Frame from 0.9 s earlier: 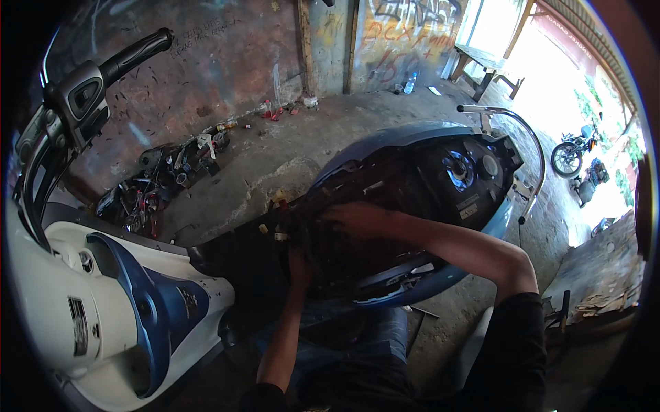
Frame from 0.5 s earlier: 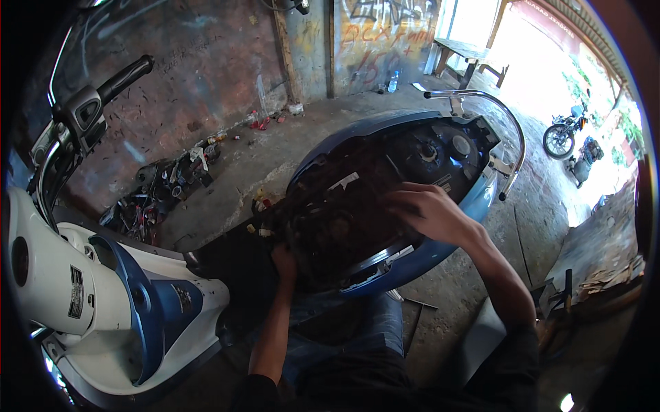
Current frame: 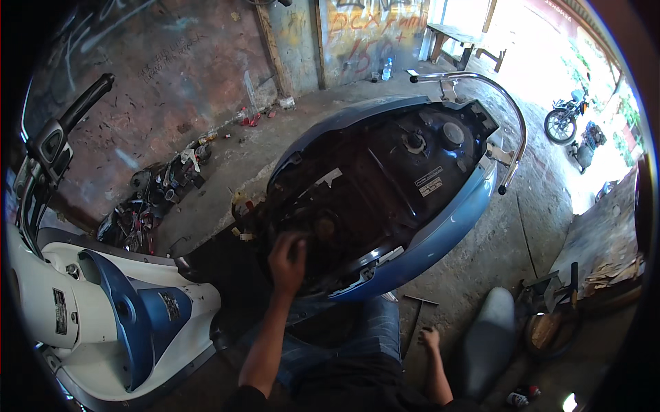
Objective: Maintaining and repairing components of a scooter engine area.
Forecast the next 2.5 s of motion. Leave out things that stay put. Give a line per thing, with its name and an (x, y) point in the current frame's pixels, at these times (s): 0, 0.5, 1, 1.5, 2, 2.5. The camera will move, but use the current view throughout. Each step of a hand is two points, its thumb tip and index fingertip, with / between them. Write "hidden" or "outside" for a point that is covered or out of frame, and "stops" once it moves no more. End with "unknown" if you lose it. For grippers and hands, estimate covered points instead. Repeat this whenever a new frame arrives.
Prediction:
screwdriver with dark handle: hidden hidden hidden (413, 345) (478, 323) (417, 345)
left hand: (303, 245)/(302, 234) (334, 247)/(336, 226) (321, 265)/(326, 247) (315, 261)/(315, 252) (330, 253)/(327, 246) (344, 244)/(333, 255)
right hand: (424, 331)/(427, 328) (392, 340)/(395, 335) (397, 352)/(399, 350) (407, 353)/(409, 352) (470, 332)/(477, 325) (413, 343)/(419, 340)

